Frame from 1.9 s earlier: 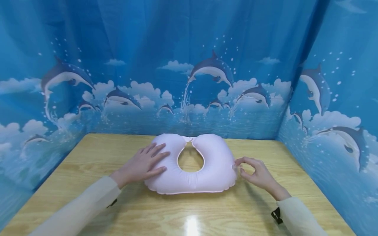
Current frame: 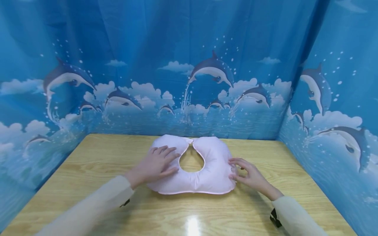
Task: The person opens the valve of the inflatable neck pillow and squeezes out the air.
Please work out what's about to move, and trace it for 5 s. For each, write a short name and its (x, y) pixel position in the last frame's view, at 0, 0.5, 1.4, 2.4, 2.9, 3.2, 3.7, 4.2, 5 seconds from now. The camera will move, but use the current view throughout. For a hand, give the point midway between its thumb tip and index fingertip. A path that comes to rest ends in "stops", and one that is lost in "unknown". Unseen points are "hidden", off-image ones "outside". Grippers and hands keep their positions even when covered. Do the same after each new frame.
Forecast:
left hand: (179, 162) (205, 168) (222, 172) (220, 174) (222, 173) (221, 174) (221, 174) (219, 175) (219, 177)
right hand: (229, 171) (229, 171) (228, 173) (228, 174) (229, 175) (229, 176) (227, 176) (227, 177) (225, 179)

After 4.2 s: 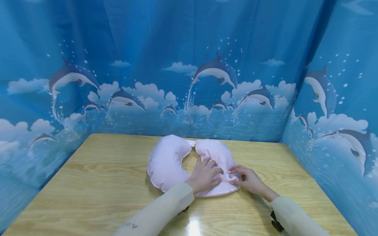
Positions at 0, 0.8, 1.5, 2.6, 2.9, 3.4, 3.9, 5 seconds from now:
left hand: (222, 176) (221, 178) (219, 177) (181, 152) (180, 154) (180, 156) stops

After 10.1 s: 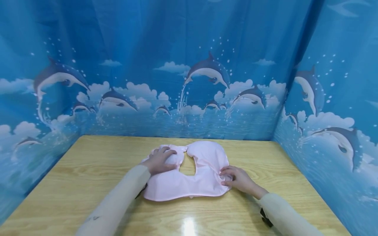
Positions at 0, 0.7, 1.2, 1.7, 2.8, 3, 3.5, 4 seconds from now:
left hand: (177, 160) (172, 169) (169, 178) (171, 176) (172, 167) (172, 166) (173, 166) (174, 168)

